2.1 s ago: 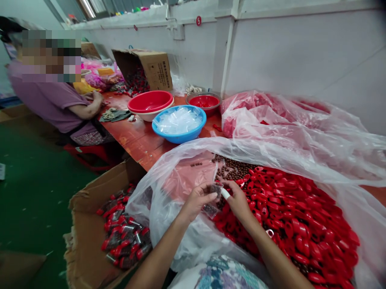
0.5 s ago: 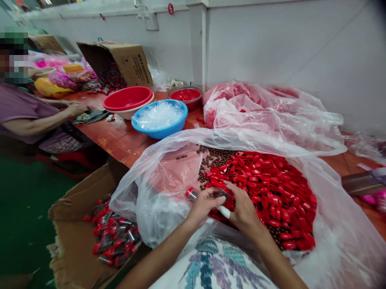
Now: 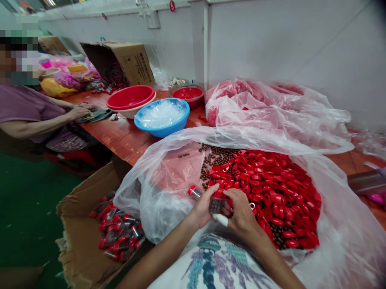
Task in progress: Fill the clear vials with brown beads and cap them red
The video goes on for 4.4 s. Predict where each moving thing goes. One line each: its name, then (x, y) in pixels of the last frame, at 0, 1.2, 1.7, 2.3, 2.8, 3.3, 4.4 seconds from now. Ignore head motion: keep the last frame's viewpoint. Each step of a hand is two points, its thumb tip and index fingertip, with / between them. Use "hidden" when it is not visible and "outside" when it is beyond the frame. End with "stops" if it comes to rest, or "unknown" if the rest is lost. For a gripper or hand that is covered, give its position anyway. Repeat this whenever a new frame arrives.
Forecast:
clear plastic vial: hidden hidden hidden (207, 151) (221, 149) (224, 153) (207, 169)
left hand: (218, 185)/(229, 201) (197, 156)/(202, 153) unknown
right hand: (221, 211)/(223, 191) (202, 208)/(200, 188) (217, 202)/(206, 192) (219, 201)/(207, 192) (223, 202)/(209, 194) (227, 198)/(214, 188) (226, 167)/(220, 164)

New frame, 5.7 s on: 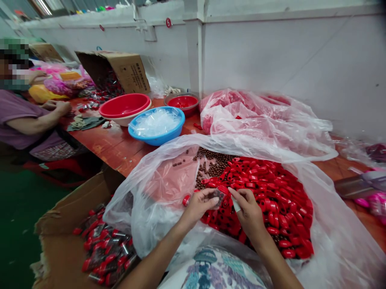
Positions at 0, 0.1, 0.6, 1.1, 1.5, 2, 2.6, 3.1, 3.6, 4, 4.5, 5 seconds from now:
clear plastic vial: (217, 197) (218, 197) (220, 200) (222, 212) (218, 211) (221, 213) (219, 214) (179, 202) (201, 213) (207, 214) (209, 217) (210, 220)
red plastic cap: (224, 190) (224, 191) (225, 194) (223, 200) (221, 200) (222, 201) (221, 205) (182, 190) (203, 203) (210, 203) (212, 206) (213, 209)
left hand: (219, 199)/(219, 191) (220, 201)/(220, 192) (222, 206)/(222, 195) (221, 195)/(226, 199) (217, 193)/(224, 194) (216, 192)/(230, 201) (218, 196)/(225, 194) (181, 181)/(189, 187) (196, 184)/(207, 186) (203, 191)/(214, 211) (208, 192)/(216, 214) (214, 199)/(219, 209)
right hand: (239, 203)/(229, 189) (240, 205)/(230, 191) (223, 216)/(228, 193) (221, 219)/(223, 199) (234, 206)/(232, 196) (222, 220)/(224, 196) (222, 220)/(222, 198) (215, 214)/(209, 206) (202, 221)/(203, 196) (206, 221)/(209, 197) (209, 224)/(211, 202) (211, 227)/(212, 202)

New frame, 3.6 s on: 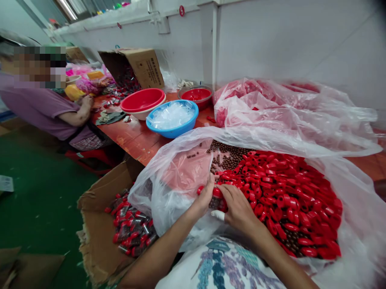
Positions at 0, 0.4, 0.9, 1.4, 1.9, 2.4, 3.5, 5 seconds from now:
bead-filled clear vial with red cap: (201, 191) (201, 191) (201, 191) (201, 191) (201, 191) (201, 191) (201, 191) (211, 193)
clear plastic vial: (215, 202) (221, 204) (224, 206) (224, 209) (229, 200) (229, 201) (228, 213) hidden
red plastic cap: (217, 193) (224, 193) (226, 196) (227, 199) (233, 192) (234, 195) (230, 201) hidden
left hand: (210, 175)/(220, 177) (217, 181)/(228, 201) (222, 183)/(230, 204) (229, 190)/(233, 199) (238, 199)/(236, 186) (241, 204)/(236, 188) (229, 194)/(233, 189) (209, 200)/(216, 184)
right hand: (216, 210)/(218, 187) (220, 210)/(223, 188) (223, 213)/(225, 193) (225, 216)/(226, 192) (231, 215)/(238, 188) (234, 212)/(236, 191) (233, 217)/(231, 206) (227, 202)/(219, 199)

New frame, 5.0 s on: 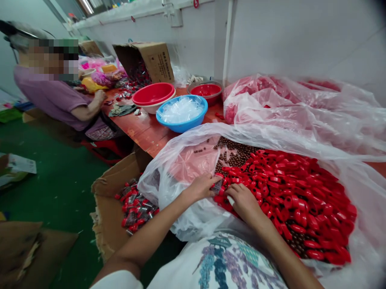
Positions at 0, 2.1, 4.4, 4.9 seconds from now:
left hand: (214, 194)/(222, 179) (195, 143)/(199, 135) (211, 125)/(214, 121) (221, 116)/(219, 114)
right hand: (233, 197)/(224, 194) (226, 188)/(213, 180) unknown

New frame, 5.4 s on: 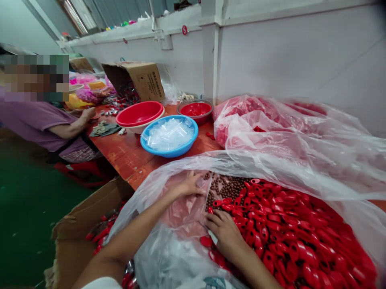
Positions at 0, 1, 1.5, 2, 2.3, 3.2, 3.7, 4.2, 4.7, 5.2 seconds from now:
clear plastic vial: hidden (224, 188) (233, 190) (230, 194) (230, 199) (235, 212) (237, 221) (242, 226) (239, 226) (231, 231)
red plastic cap: hidden hidden hidden hidden (244, 203) (244, 210) (244, 214) (249, 215) (244, 214) (235, 221)
left hand: (204, 192)/(206, 177) (222, 189)/(225, 187) (235, 193)/(235, 189) (232, 196)/(233, 191) (231, 199)/(233, 195) (235, 217)/(235, 209) (237, 223)/(239, 214) (242, 231)/(242, 218) (238, 230)/(239, 219) (229, 211)/(244, 232)
right hand: (212, 235)/(204, 222) (235, 224)/(227, 222) (247, 229)/(242, 212) (252, 215)/(249, 205) (248, 210)/(243, 198) (251, 220)/(246, 206) (240, 235)/(246, 210) (256, 226)/(253, 210) (238, 247)/(248, 211) (231, 244)/(238, 218)

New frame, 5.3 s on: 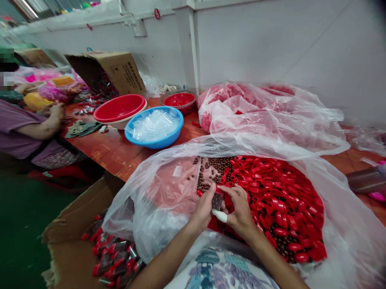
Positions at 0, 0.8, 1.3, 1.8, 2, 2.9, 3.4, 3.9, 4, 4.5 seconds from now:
clear plastic vial: (217, 201) (200, 203) (206, 199) (219, 211) (219, 212) (186, 208) (195, 204) stops
clear plastic vial: (177, 171) (177, 171) (177, 171) (177, 171) (177, 171) (177, 173) (209, 173) (218, 164) (219, 164) (223, 161)
red plastic cap: (220, 192) (201, 192) (206, 190) (220, 200) (221, 201) hidden hidden hidden hidden hidden
left hand: (215, 184)/(225, 199) (192, 185)/(208, 195) (196, 182)/(214, 185) (210, 189)/(229, 200) (216, 191)/(227, 205) (179, 174)/(184, 169) (210, 175)/(209, 171) (223, 163)/(221, 162) (224, 163)/(221, 160) (225, 163)/(224, 159)
right hand: (216, 210)/(220, 187) (213, 177)/(210, 175) (217, 203)/(220, 190) (216, 220)/(220, 191) (216, 219)/(220, 194) (189, 214)/(187, 199) (210, 211)/(198, 203) (218, 210)/(205, 201) stops

